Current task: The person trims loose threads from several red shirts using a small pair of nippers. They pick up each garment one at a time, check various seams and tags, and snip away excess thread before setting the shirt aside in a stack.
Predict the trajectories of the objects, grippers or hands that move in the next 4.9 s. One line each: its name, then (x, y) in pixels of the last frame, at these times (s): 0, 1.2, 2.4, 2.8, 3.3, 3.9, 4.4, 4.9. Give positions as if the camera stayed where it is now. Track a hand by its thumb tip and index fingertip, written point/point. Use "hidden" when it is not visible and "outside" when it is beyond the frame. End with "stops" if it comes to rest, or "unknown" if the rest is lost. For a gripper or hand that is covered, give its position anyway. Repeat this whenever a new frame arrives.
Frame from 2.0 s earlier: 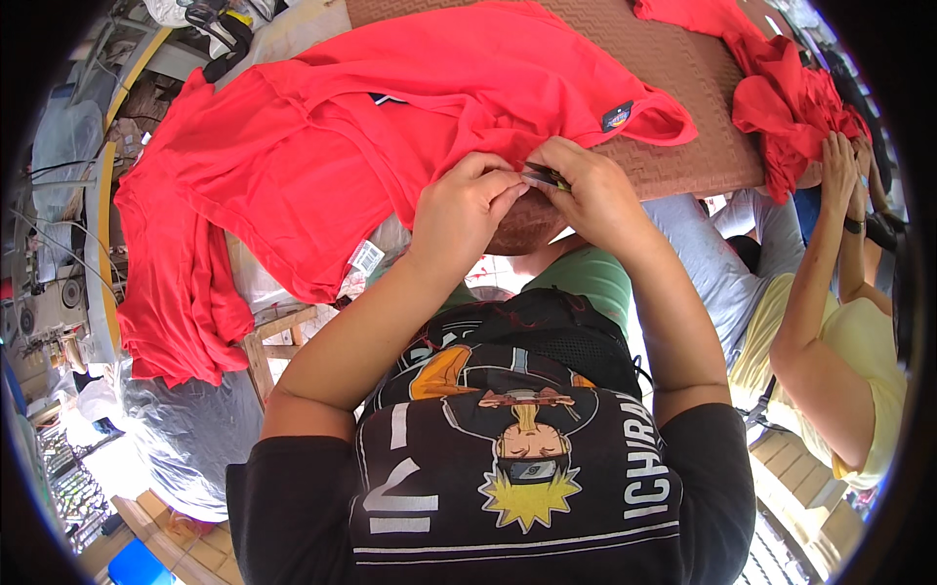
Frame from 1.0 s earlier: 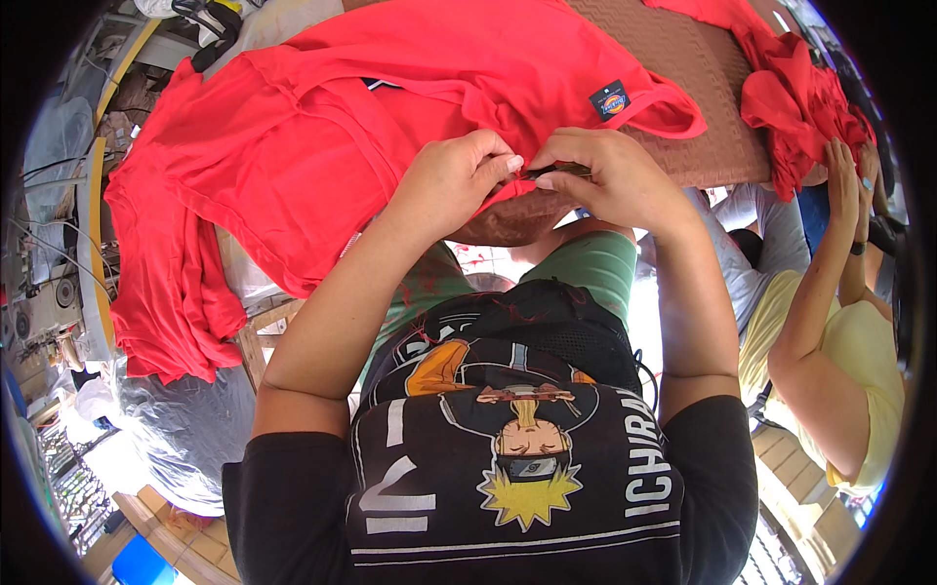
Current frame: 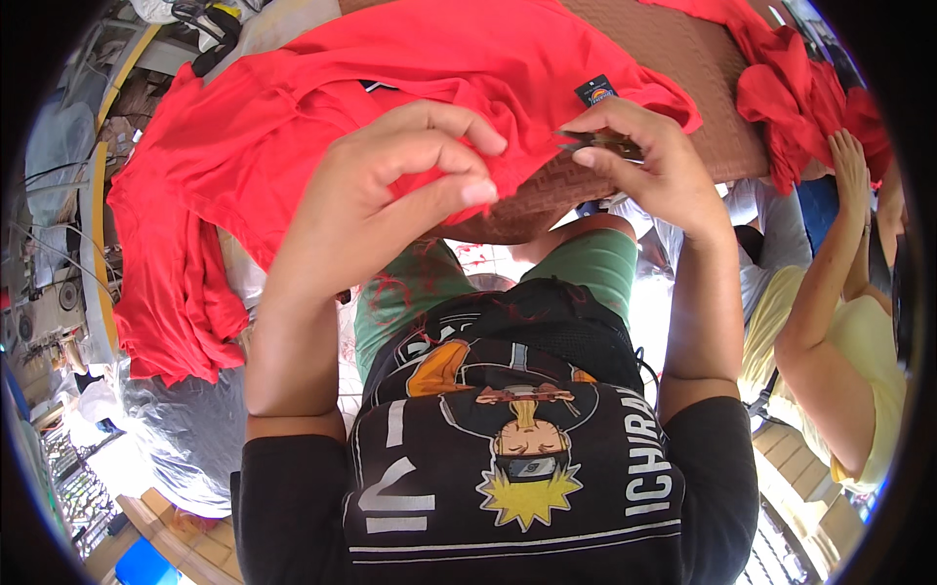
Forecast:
small thread nippers: (600, 142) (576, 180) (542, 197) (537, 202) (555, 189) (537, 170) (555, 169) (551, 167)
left hand: (478, 186)/(474, 185) (496, 224)/(491, 209) (472, 178)/(494, 168) (481, 165)/(482, 156) (486, 154)/(475, 155) (480, 141)/(473, 144) (471, 130)/(466, 135) (476, 135)/(478, 140)
right hand: (580, 158)/(570, 132) (565, 193)/(563, 170) (522, 215)/(530, 190) (523, 217)/(523, 196) (535, 205)/(538, 178) (512, 178)/(514, 156) (528, 180)/(536, 155) (520, 168)/(522, 152)

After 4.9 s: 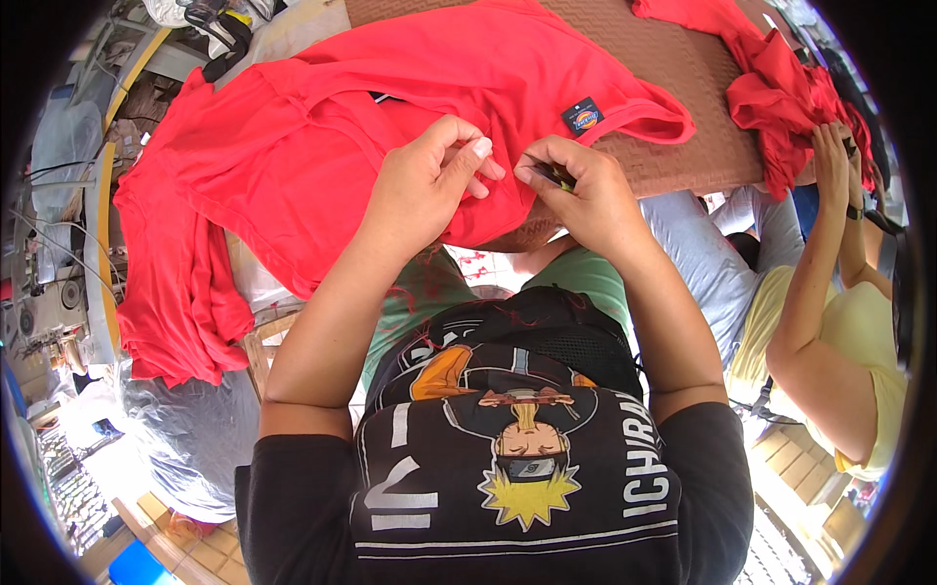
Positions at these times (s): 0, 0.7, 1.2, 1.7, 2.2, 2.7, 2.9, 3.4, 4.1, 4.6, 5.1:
small thread nippers: (553, 175) (547, 170) (544, 167) (549, 187) (536, 189) (534, 191) (536, 192) (535, 193) (545, 187) (613, 146) (583, 171)
left hand: (484, 144)/(485, 149) (488, 158)/(489, 163) (498, 186)/(496, 181) (492, 172)/(491, 175) (496, 173)/(494, 175) (497, 175)/(496, 177) (499, 176)/(497, 177) (500, 179)/(498, 180) (494, 169)/(495, 166) (504, 220)/(507, 229) (436, 202)/(426, 191)
right hand: (524, 176)/(526, 161) (511, 175)/(514, 164) (515, 173)/(524, 161) (541, 199)/(534, 179) (526, 200)/(522, 182) (520, 204)/(521, 187) (521, 202)/(522, 185) (522, 205)/(524, 188) (533, 198)/(535, 179) (589, 155)/(593, 129) (558, 188)/(549, 150)

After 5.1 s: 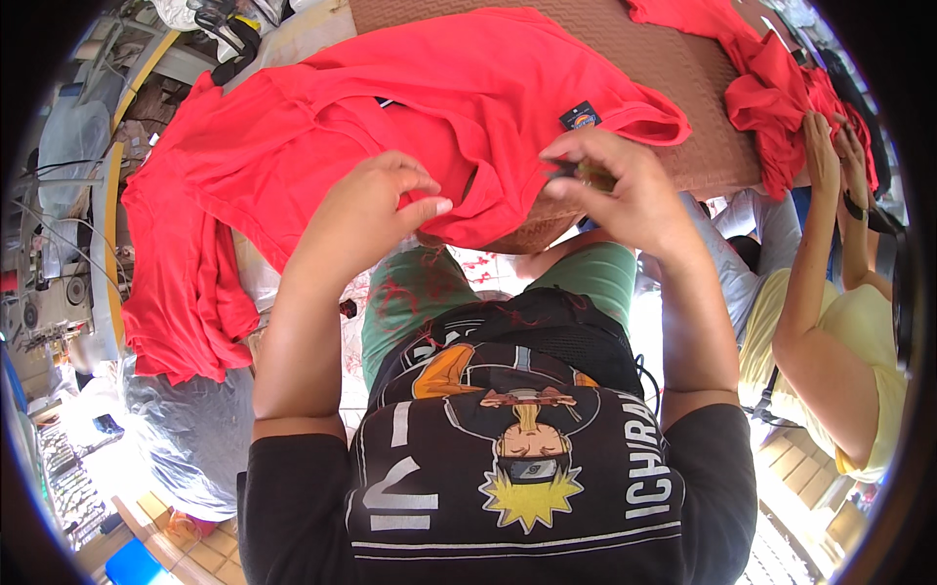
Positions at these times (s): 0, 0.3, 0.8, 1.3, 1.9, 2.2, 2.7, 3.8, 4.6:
red shirt with a dark logo tag: (420, 126) (417, 126) (416, 116) (423, 119) (422, 118) (413, 117) (402, 91) (428, 125) (418, 104)
small thread nippers: (581, 173) (550, 179) (572, 157) (581, 158) (582, 163) (573, 171) (555, 123) (587, 218) (613, 164)
left hand: (439, 203)/(430, 192) (448, 185)/(436, 184) (464, 175)/(455, 162) (443, 239)/(444, 227) (445, 235)/(444, 229) (459, 179)/(451, 159) (441, 159)/(430, 147) (512, 184)/(503, 171) (448, 136)/(459, 133)
right hand: (557, 189)/(549, 153) (523, 190)/(522, 167) (541, 159)/(554, 160) (547, 162)/(556, 155) (549, 172)/(555, 157) (543, 189)/(541, 163) (531, 135)/(526, 115) (560, 215)/(564, 202) (577, 154)/(574, 163)

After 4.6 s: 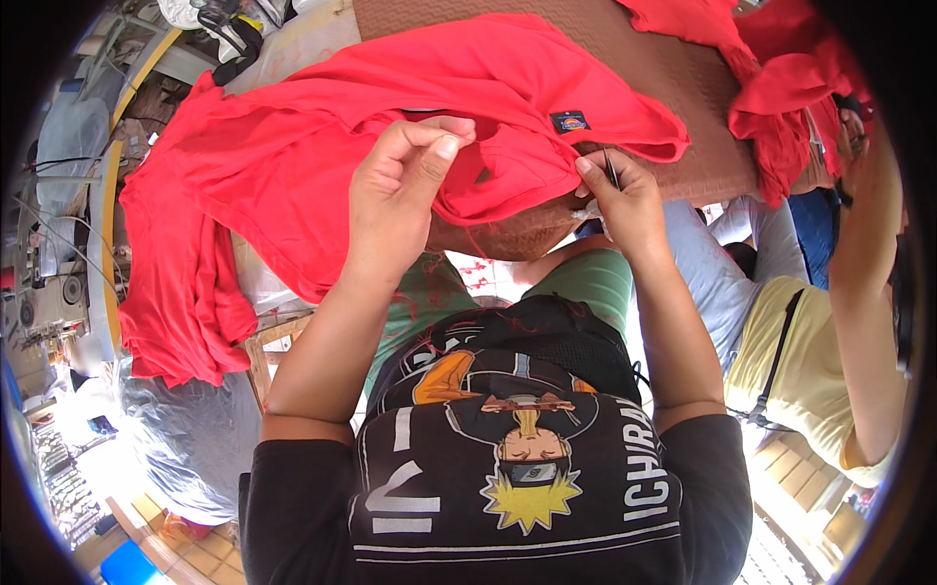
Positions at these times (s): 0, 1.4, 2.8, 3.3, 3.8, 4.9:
red shirt with a dark logo tag: (419, 111) (418, 130) stops
small thread nippers: (611, 171) (593, 156) (554, 199) (562, 193) (554, 196) (545, 195)
left hand: (450, 145)/(460, 141) (482, 276)/(481, 271) (508, 205)/(506, 193) (509, 193)/(505, 195) stops
right hand: (575, 161)/(572, 170) (583, 163)/(584, 143) (536, 211)/(539, 193) (550, 204)/(548, 182) (539, 209)/(534, 195) (537, 208)/(532, 195)

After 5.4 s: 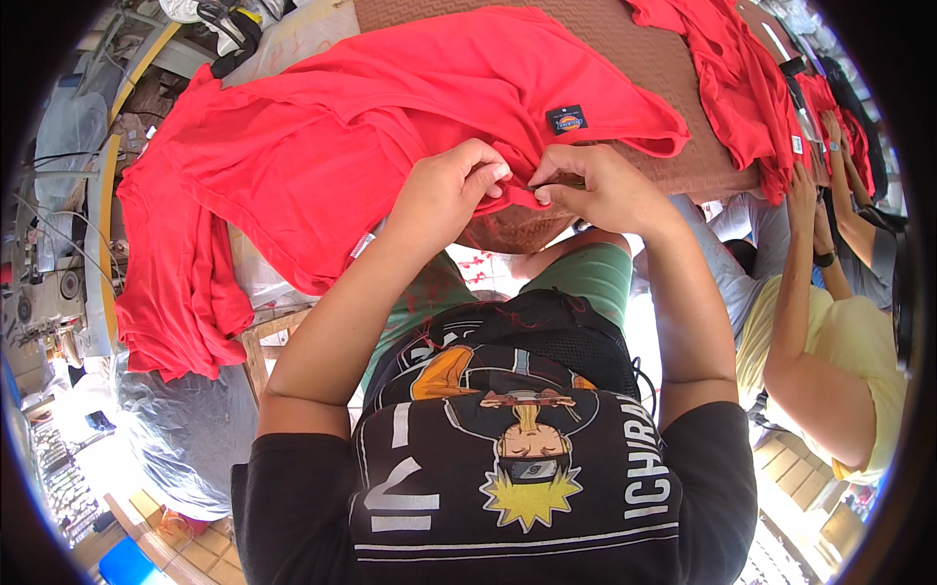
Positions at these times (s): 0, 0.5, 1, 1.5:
left hand: (498, 169)/(496, 171) (502, 170)/(497, 169) (480, 203)/(463, 229) (453, 217)/(469, 181)

